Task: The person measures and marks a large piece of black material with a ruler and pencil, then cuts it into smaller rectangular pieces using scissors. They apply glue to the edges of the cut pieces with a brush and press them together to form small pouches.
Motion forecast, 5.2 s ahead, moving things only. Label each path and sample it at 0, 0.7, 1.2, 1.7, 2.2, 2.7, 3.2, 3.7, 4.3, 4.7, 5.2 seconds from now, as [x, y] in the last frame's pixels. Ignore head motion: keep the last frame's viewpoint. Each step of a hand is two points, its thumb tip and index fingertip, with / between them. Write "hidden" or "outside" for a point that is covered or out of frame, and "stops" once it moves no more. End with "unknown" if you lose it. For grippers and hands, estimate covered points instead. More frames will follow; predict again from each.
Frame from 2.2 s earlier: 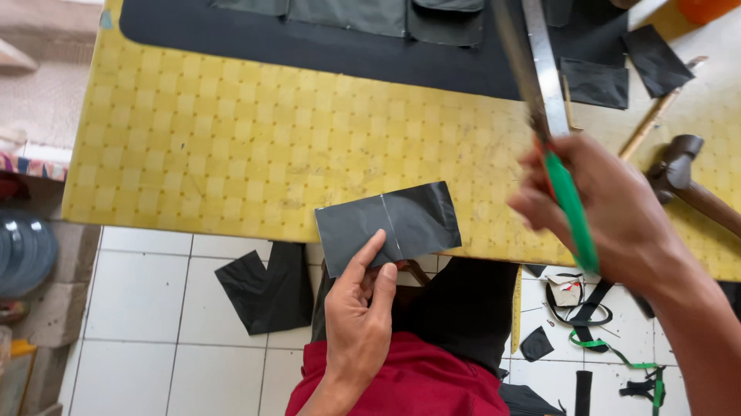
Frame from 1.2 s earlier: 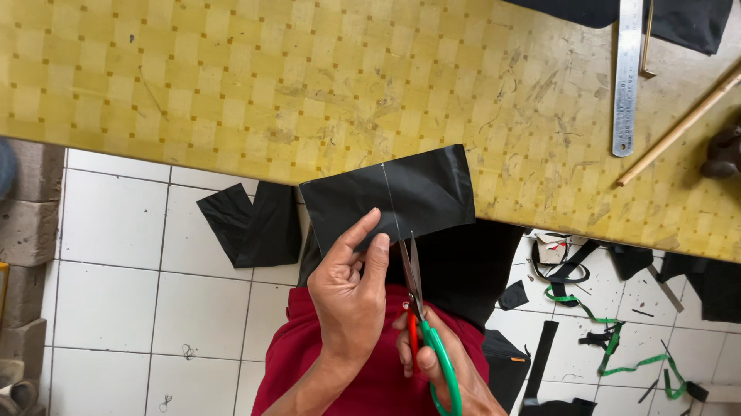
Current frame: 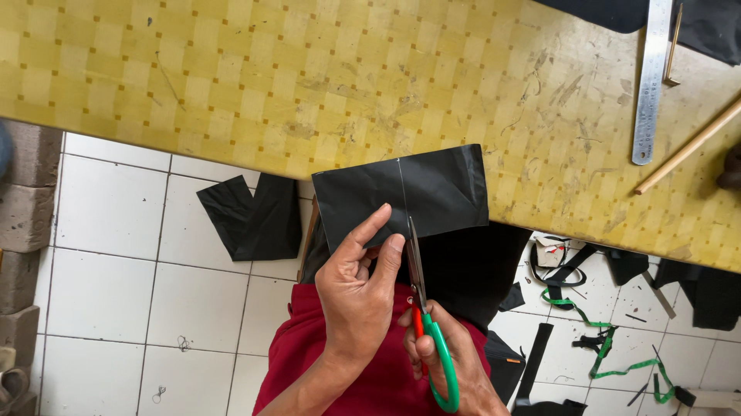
scissors with red and green handles: [418, 300] [418, 300] [418, 295] [418, 287] [419, 281] [422, 274] [422, 271] [423, 268] [427, 260] [426, 260] [442, 194]
black material piece with marked edges: [370, 201] [369, 199] [371, 200] [372, 203] [373, 206] [376, 207] [377, 208] [376, 208] [376, 208] [377, 207] [374, 122]
left hand: [398, 242]/[388, 210] [399, 242]/[387, 210] [401, 245]/[389, 211] [403, 247]/[393, 214] [404, 250]/[396, 216] [407, 252]/[399, 218] [407, 252]/[400, 218] [406, 251]/[399, 218] [411, 252]/[404, 218] [410, 251]/[401, 217] [420, 188]/[406, 141]
right hand: [423, 339]/[399, 329] [420, 335]/[403, 329] [418, 325]/[404, 325] [416, 320]/[406, 323] [418, 315]/[402, 311] [418, 306]/[411, 312] [417, 302]/[412, 310] [418, 298]/[412, 305] [417, 289]/[413, 299] [419, 288]/[413, 298] [439, 235]/[417, 235]

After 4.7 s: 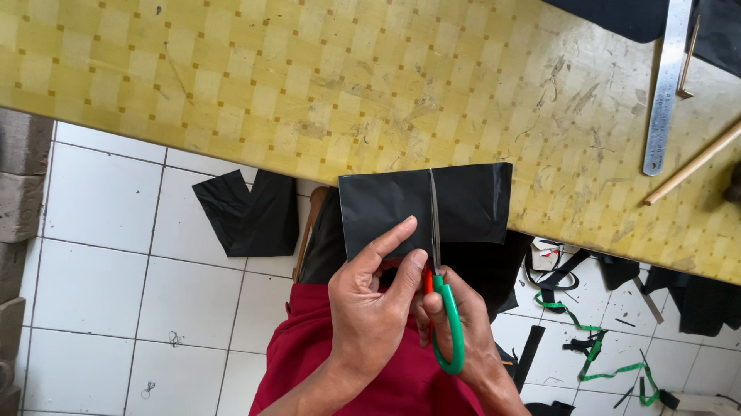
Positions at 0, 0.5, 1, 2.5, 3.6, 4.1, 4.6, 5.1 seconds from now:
scissors with red and green handles: [435, 266] [457, 201] [632, 97] [636, 63] stops
black material piece with marked edges: [387, 211] [393, 125] outside [267, 30] stops
creased black material square: hidden [453, 47] [453, 47] [525, 187] [533, 65] [479, 127] stops
small orange glue jar: hidden hidden outside outside outside [647, 29] [579, 45] [570, 61]
round pink jar lid: hidden hidden outside hidden outside [698, 17] [655, 20] [725, 16]
left hand: [422, 258]/[414, 222] [440, 195]/[426, 147] [296, 44]/outside [494, 165]/[501, 156] [541, 23]/outside [537, 85]/outside [560, 88]/outside [564, 34]/outside
right hand: [428, 296]/[420, 304] [456, 243]/[429, 241] [604, 140]/[634, 154] [547, 186]/[560, 179] outside [626, 64]/outside [601, 53]/outside [727, 36]/outside

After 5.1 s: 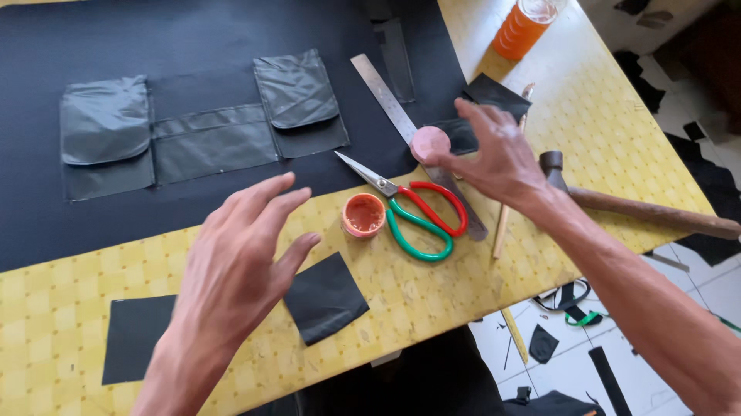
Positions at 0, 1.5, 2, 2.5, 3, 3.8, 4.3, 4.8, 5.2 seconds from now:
long wooden glue brush: [505, 210] [591, 196] [466, 175] [450, 168] [486, 215] [424, 216] [427, 212] [479, 266] [500, 263]
left hand: [317, 244]/[308, 198] [333, 331]/[320, 313] [331, 330]/[327, 309] [330, 326]/[327, 304] [330, 327]/[325, 299] [330, 327]/[323, 304] [329, 326]/[322, 305] [331, 326]/[325, 302] [325, 329]/[310, 305]
right hand: [435, 159]/[462, 102] [621, 170]/[613, 158] [409, 186]/[425, 187] [392, 183]/[409, 186] [460, 212]/[454, 224] [352, 250]/[365, 247] [351, 260]/[365, 255] [383, 311]/[393, 292] [437, 278]/[439, 263]

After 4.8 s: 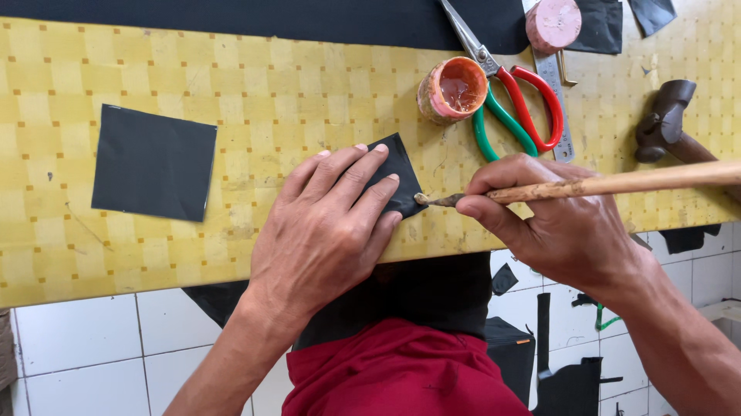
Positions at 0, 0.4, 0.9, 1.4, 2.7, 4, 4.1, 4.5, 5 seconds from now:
creased black material square: [384, 180] [375, 179] [364, 196] [363, 198] [363, 201] [356, 217] [354, 216] [354, 211] [357, 210]
long wooden glue brush: [614, 183] [683, 182] [706, 35] [692, 67] [600, 70] [720, 0] [715, 2] [704, 60] [666, 106]
left hand: [395, 209]/[392, 179] [389, 210]/[376, 176] [388, 233]/[386, 207] [397, 234]/[387, 204] [382, 216]/[384, 200] [358, 241]/[371, 207] [369, 237]/[370, 204] [376, 230]/[371, 199] [373, 236]/[372, 209]
right hand: [467, 207]/[481, 189] [576, 181]/[571, 165] [525, 61]/[539, 66] [541, 92]/[551, 95] [440, 162]/[450, 176] [516, 56]/[526, 71] [525, 52]/[534, 63] [539, 101]/[545, 108] [506, 155]/[503, 168]

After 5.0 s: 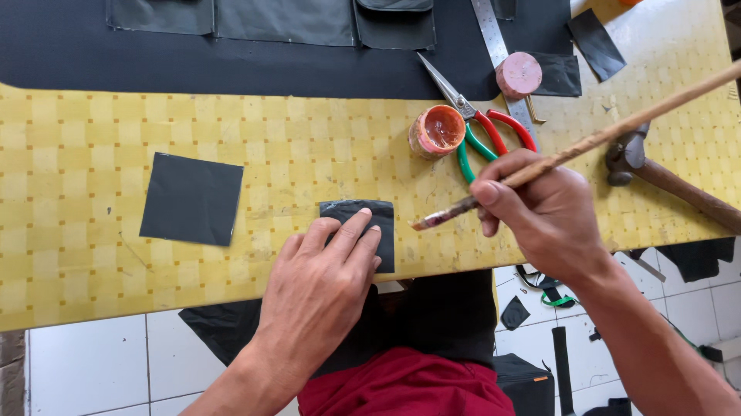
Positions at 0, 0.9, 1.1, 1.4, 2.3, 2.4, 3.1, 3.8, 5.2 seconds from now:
creased black material square: [358, 236] [360, 238] [360, 238] [359, 238] [345, 237] [344, 237] [345, 238] [347, 237] [30, 143]
long wooden glue brush: [593, 142] [549, 151] [552, 179] [557, 194] [565, 198] [558, 193] [538, 215] [558, 278] [618, 185]
left hand: [372, 257]/[370, 235] [358, 257]/[371, 224] [358, 251]/[371, 223] [360, 245]/[353, 240] [358, 243]/[351, 221] [357, 245]/[350, 221] [359, 247]/[349, 219] [360, 251]/[354, 219] [5, 174]/outside
right hand: [477, 185]/[477, 195] [426, 215]/[437, 234] [425, 244]/[432, 246] [448, 249]/[452, 256] [451, 208]/[449, 211] [441, 206]/[440, 209] [405, 237]/[410, 238] [418, 282]/[421, 277] [627, 180]/[609, 174]

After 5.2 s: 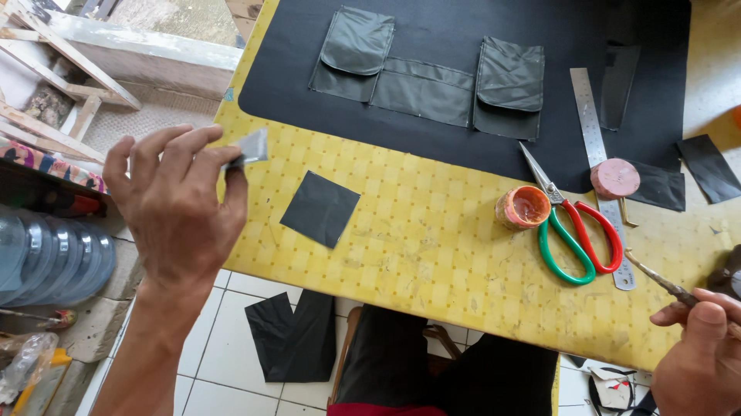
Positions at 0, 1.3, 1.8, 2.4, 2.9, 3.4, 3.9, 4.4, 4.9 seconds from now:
black material piece with marked edges: [321, 209] [346, 264] [395, 259] [407, 256] [406, 256] [406, 257] [406, 257] [393, 247] [393, 258]
long wooden glue brush: [706, 307] [710, 193] [686, 222] [628, 248] [560, 176] [559, 194] [584, 257] [707, 189] [681, 194]
left hand: [240, 164]/[237, 158] [340, 293]/[347, 272] [394, 251]/[386, 202] [415, 268]/[409, 238] [408, 264]/[409, 227] [407, 264]/[410, 228] [407, 263]/[408, 230] [390, 279]/[396, 259] [409, 298]/[410, 269]
right hand: [717, 304]/[698, 294] [580, 190]/[586, 201] [584, 212]/[588, 219] [541, 253]/[536, 252] [452, 210]/[459, 220] [448, 238]/[455, 242] [459, 288]/[463, 291] [591, 187]/[596, 194] [586, 187]/[591, 195]

